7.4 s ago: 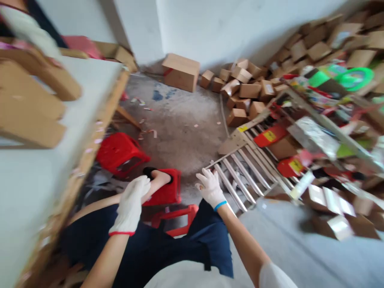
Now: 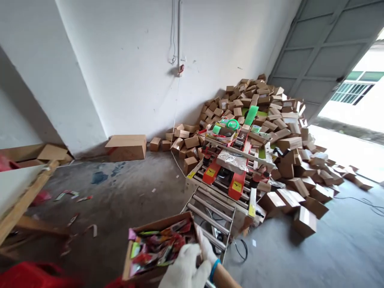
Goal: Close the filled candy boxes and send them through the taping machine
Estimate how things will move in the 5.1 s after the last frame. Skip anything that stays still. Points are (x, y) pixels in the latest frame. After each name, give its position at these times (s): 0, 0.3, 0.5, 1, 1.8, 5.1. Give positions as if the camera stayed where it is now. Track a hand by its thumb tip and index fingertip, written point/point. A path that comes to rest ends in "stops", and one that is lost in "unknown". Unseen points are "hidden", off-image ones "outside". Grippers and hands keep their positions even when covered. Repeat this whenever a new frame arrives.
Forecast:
small cardboard candy box: (161, 248) (200, 221) (201, 220) (198, 218) (204, 218) hidden
left hand: (200, 259)/(203, 253) (227, 232)/(224, 221) (205, 234)/(198, 216) (195, 226)/(197, 225) (194, 219)/(184, 200) (230, 230)/(234, 224)

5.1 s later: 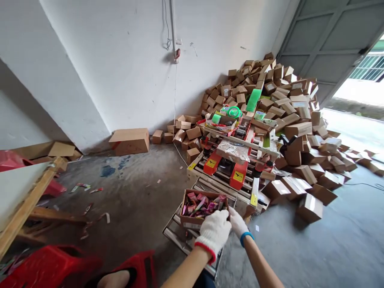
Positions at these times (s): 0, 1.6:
left hand: (226, 223)/(231, 217) (196, 211)/(188, 193)

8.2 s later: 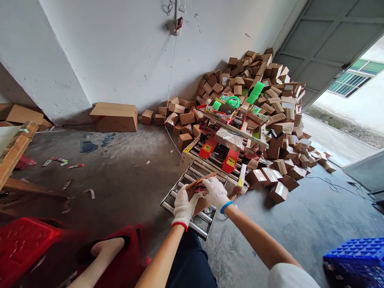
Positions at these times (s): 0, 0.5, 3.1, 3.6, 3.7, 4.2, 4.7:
small cardboard candy box: hidden hidden outside (194, 190) stops
left hand: (196, 193)/(188, 186) (196, 195)/(187, 185) outside (219, 206)/(215, 191) (219, 205)/(216, 191) (186, 194)/(186, 187) (185, 186)/(171, 176)
right hand: (204, 193)/(203, 185) (199, 189)/(197, 189) (83, 279)/outside unknown

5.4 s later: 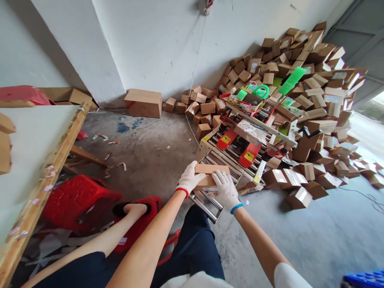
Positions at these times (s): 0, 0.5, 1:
small cardboard candy box: (211, 175) (209, 181) (216, 182)
left hand: (202, 173)/(195, 161) (203, 173)/(199, 175) unknown
right hand: (212, 189)/(213, 173) (218, 176)/(222, 163) (219, 176)/(216, 162)

